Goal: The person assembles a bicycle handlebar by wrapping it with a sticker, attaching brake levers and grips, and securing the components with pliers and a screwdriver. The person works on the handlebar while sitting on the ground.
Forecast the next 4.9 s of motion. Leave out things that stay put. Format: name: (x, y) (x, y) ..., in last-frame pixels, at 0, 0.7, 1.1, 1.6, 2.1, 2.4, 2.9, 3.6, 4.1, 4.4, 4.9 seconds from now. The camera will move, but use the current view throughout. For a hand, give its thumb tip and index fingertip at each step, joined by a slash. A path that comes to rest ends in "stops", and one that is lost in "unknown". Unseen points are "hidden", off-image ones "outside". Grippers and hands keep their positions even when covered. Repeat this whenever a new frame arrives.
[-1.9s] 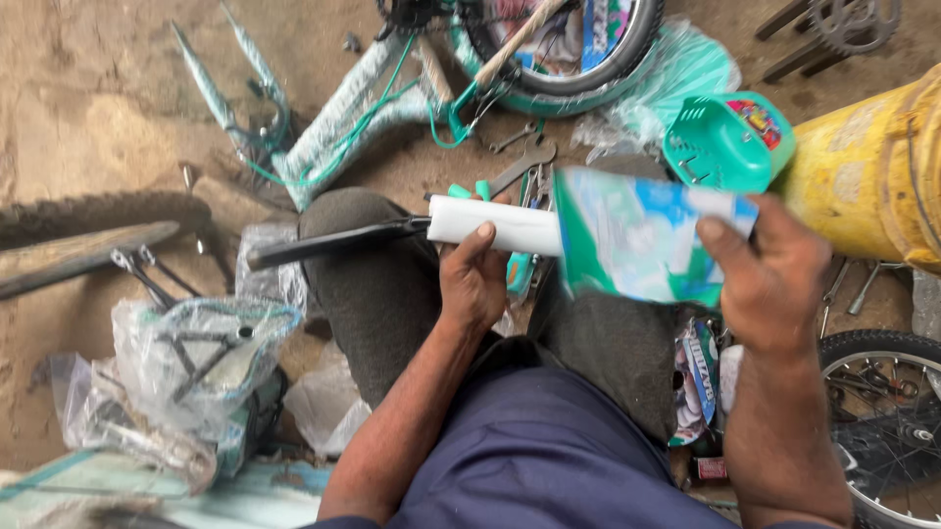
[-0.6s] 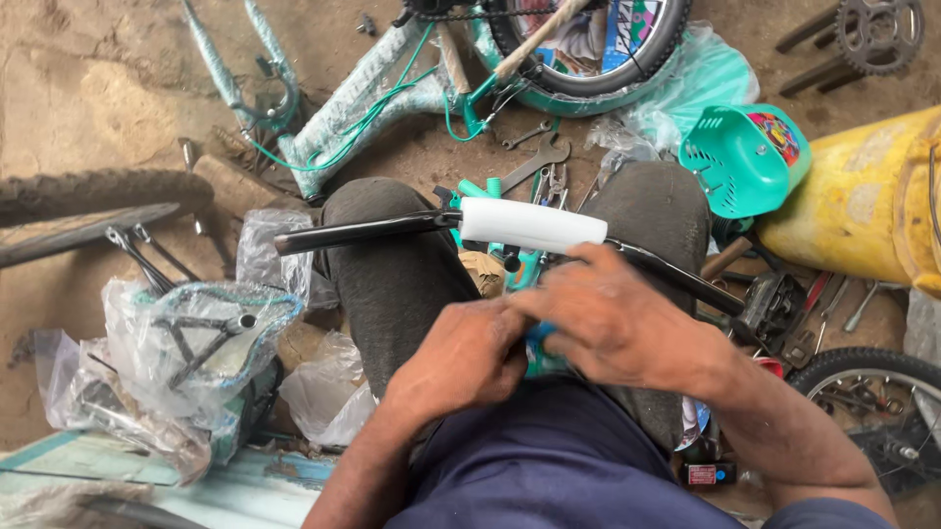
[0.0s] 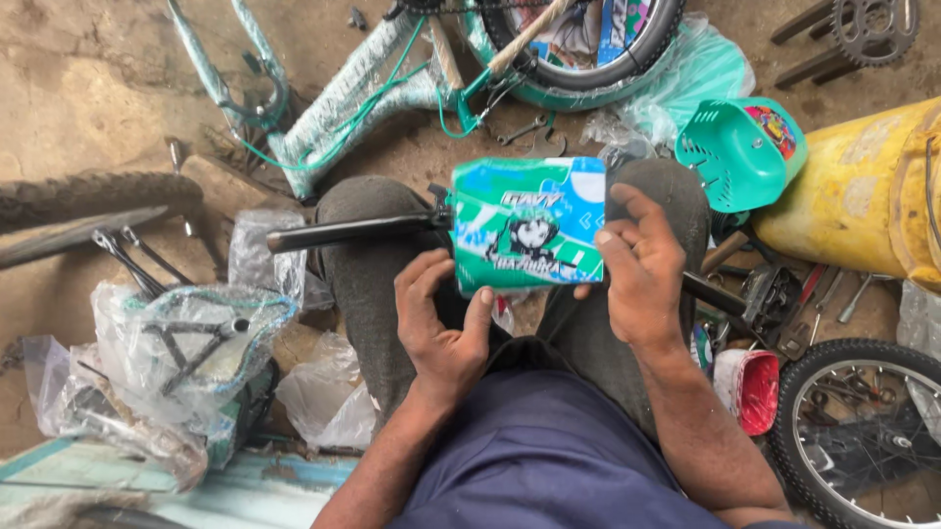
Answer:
black bicycle handlebar: (441, 222) (441, 222) (512, 235) (512, 243) (513, 248) (511, 248) (512, 248) (504, 254) (523, 250) stops
green and blue printed wrap: (528, 223) (533, 220) (496, 229) (522, 240) (522, 249) (514, 247) (512, 247) (510, 252) (529, 251) (535, 253) (533, 263)
left hand: (486, 286)/(451, 262) (468, 251)/(454, 233) (502, 280)/(490, 268) (434, 234)/(491, 204) (432, 242)/(498, 212) (430, 237)/(496, 207) (448, 226)/(492, 205) (511, 206)/(495, 183) (509, 257)/(514, 213) (505, 258)/(518, 231) (508, 323)/(518, 240)
right hand: (600, 236)/(610, 192) (581, 268)/(610, 203) (517, 263)/(513, 187) (540, 297)/(542, 281) (560, 247)/(557, 232) (557, 256)/(543, 248) (532, 289)/(540, 258) (549, 276)/(546, 272) (532, 279)/(526, 271) (545, 276)/(538, 271) (538, 284)/(545, 275)

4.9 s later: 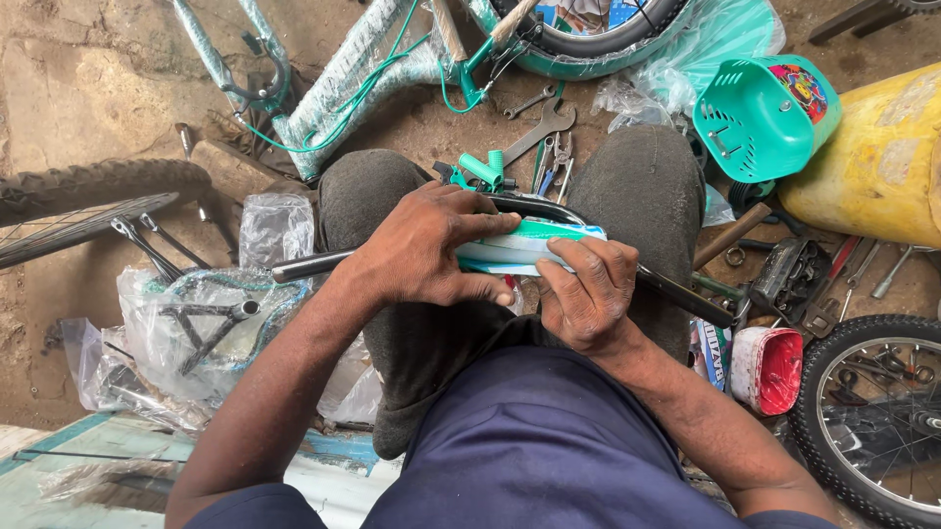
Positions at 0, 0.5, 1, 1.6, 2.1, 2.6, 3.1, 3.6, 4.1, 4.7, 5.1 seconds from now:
left hand: (502, 308)/(512, 222) (492, 277)/(516, 228) (510, 278)/(522, 239) (514, 272)/(516, 249) (525, 267)/(516, 249) (524, 278)/(515, 252) (527, 278)/(516, 258) (535, 288)/(507, 275) (527, 286)/(511, 267) (513, 285)/(507, 251) (461, 256)/(478, 210)
right hand: (536, 267)/(541, 258) (539, 266)/(544, 262) (543, 267)/(545, 261) (543, 274)/(546, 264) (546, 277)/(553, 257) (555, 281)/(567, 270) (548, 272)/(564, 262) (556, 268)/(569, 258) (553, 268)/(567, 250) (564, 273)/(571, 246) (565, 270)/(575, 243)

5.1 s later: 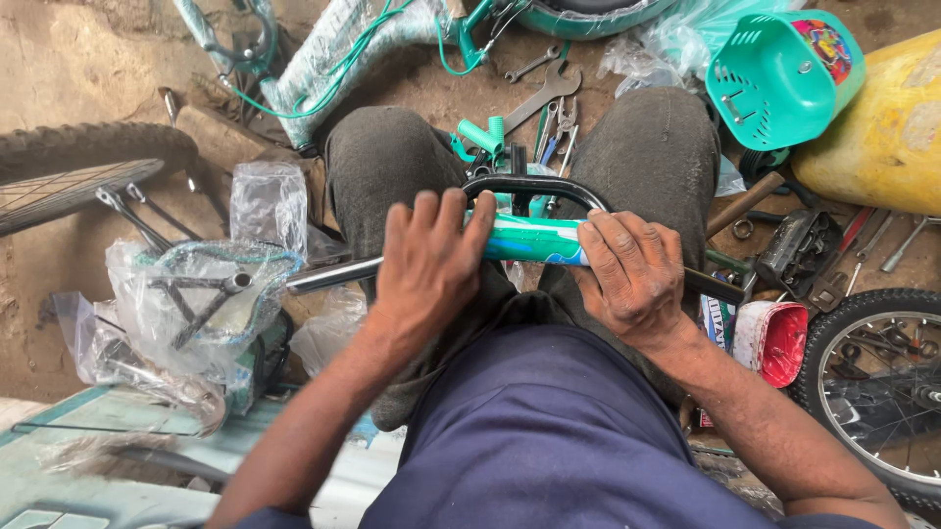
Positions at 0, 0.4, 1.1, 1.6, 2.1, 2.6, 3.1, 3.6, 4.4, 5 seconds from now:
black bicycle handlebar: (522, 210) (535, 212) (532, 165) (515, 156) (462, 104) (495, 152) (531, 184) stops
green and blue printed wrap: (526, 240) (538, 247) (542, 171) (534, 151) (465, 86) (504, 143) (549, 182) stops
teal and black brake lever: hidden hidden hidden hidden hidden hidden (535, 302) (548, 217) (545, 91) (543, 85)
teal and black brake lever: hidden hidden hidden hidden hidden hidden (559, 295) (634, 211) (714, 135) (604, 313)
left hand: (464, 239)/(482, 191) (439, 246)/(462, 169) (493, 191)/(520, 118) (489, 189)/(503, 116) (466, 151)/(454, 65) (491, 191)/(503, 112) (531, 125)/(501, 39) (571, 256)/(558, 209) (556, 132)/(539, 95) (552, 139)/(551, 92)
right hand: (572, 254)/(583, 226) (601, 257)/(627, 209) (625, 182)/(646, 149) (517, 265)/(499, 252) (456, 176)/(456, 171) (465, 235)/(460, 229) (560, 319)/(541, 280) (635, 249)/(633, 190) (834, 116)/(818, 76) (631, 329)/(626, 314)

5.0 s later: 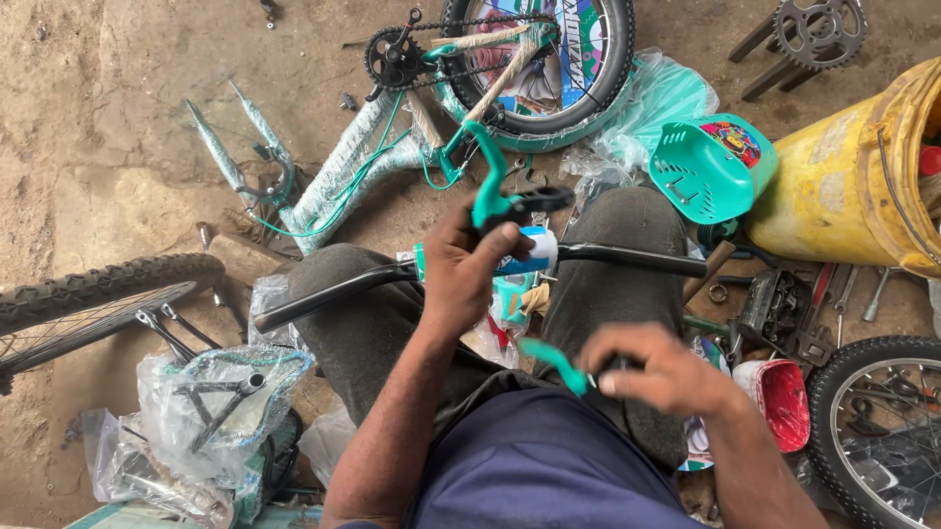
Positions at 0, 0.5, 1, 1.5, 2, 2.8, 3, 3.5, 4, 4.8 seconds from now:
black bicycle handlebar: (493, 256) (493, 256) (477, 290) (476, 282) (441, 267) (450, 250) (437, 229) (385, 190) (378, 151) (401, 153)
green and blue printed wrap: (512, 253) (512, 253) (455, 289) (456, 275) (419, 258) (426, 246) (394, 234) hidden hidden hidden
teal and black brake lever: (500, 191) (680, 303) (783, 245) (715, 261) (610, 339) (547, 193) (461, 165) (323, 198) (325, 199) (383, 171)
teal and black brake lever: (576, 372) (588, 400) stops
blue-handled pliers: hidden (526, 224) (526, 224) (526, 224) (526, 224) (526, 224) (526, 224) (526, 224) (519, 210) (508, 191)
left hand: (511, 229)/(507, 196) (655, 340)/(669, 292) (583, 288)/(586, 270) (615, 291)/(617, 259) (555, 312)/(554, 286) (529, 254)/(522, 229) (469, 200)/(460, 202) (383, 158)/(380, 156) (384, 133)/(378, 133) (394, 157)/(392, 146)
right hand: (603, 385)/(597, 372) (658, 344)/(661, 300) (754, 270)/(733, 260) (671, 279)/(647, 272) (562, 348)/(566, 326) (508, 210)/(514, 219) (518, 201)/(513, 193) (541, 230)/(550, 224) (527, 242)/(549, 227) (547, 174)/(540, 168)

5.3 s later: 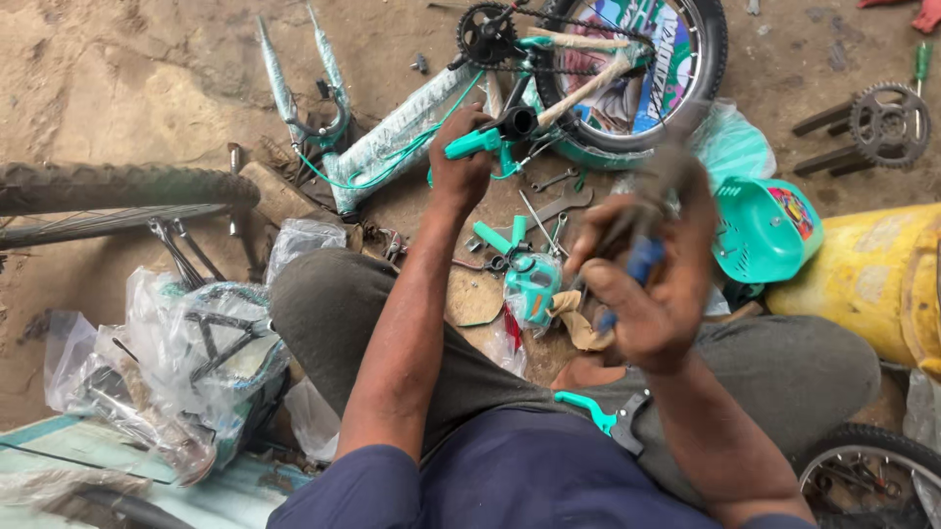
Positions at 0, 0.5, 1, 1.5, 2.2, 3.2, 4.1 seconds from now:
black bicycle handlebar: (500, 129) (500, 145) (497, 141) (505, 149) (499, 141) (532, 156) (515, 206)
teal and black brake lever: (481, 140) (480, 159) (479, 167) (481, 182) (478, 167) (503, 160) (538, 143)
blue-handled pliers: (640, 242) (590, 299) (528, 212) (515, 207) (514, 210) (582, 191) (531, 236)
left hand: (483, 140)/(486, 128) (492, 148)/(491, 130) (492, 146)/(487, 126) (496, 147)/(487, 118) (486, 144)/(482, 125) (544, 174)/(543, 171) (523, 150)/(512, 197)
right hand: (599, 279)/(612, 239) (525, 255)/(552, 200) (521, 235)/(542, 173) (516, 229)/(532, 176) (509, 235)/(523, 185) (531, 215)/(549, 197) (493, 269)/(528, 230)

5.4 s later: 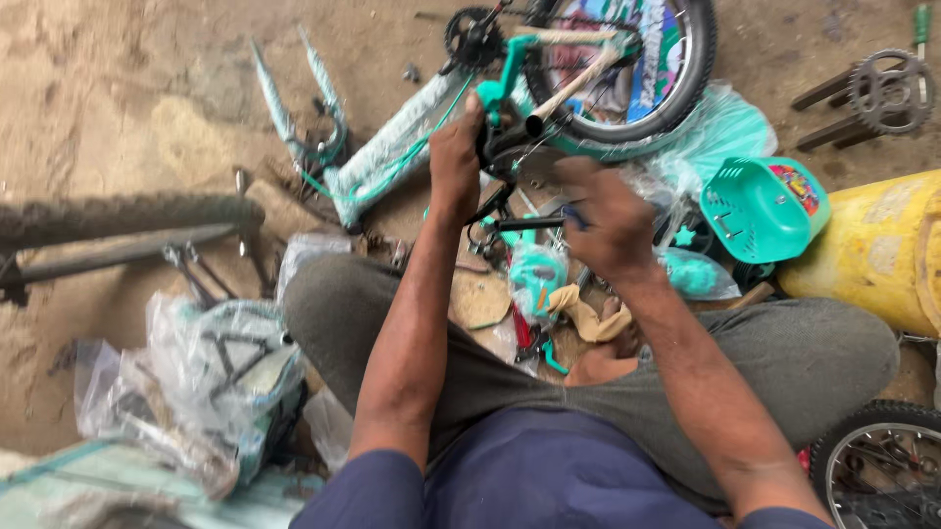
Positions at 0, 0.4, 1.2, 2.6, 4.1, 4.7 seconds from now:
black bicycle handlebar: (497, 176) (452, 166) (414, 162) (450, 227) (431, 273) (433, 273)
green and blue printed wrap: hidden (406, 183) (379, 163) (425, 223) (408, 270) (412, 273)
teal and black brake lever: (500, 91) (463, 75) (504, 105) (530, 203) (521, 237) (522, 231)
blue-handled pliers: (559, 203) (609, 212) (588, 226) stops
teal handlebar grip: hidden (525, 209) (569, 152) (579, 205) (554, 264) (551, 243)
left hand: (472, 106)/(505, 128) (452, 97)/(469, 125) (491, 106)/(479, 142) (518, 241)/(500, 238) (487, 267)/(485, 266) (493, 261)/(490, 261)
right hand: (568, 211)/(582, 170) (588, 231)/(607, 222) (586, 191)/(572, 169) (562, 251)/(560, 225) (545, 291)/(546, 262) (537, 267)/(535, 250)

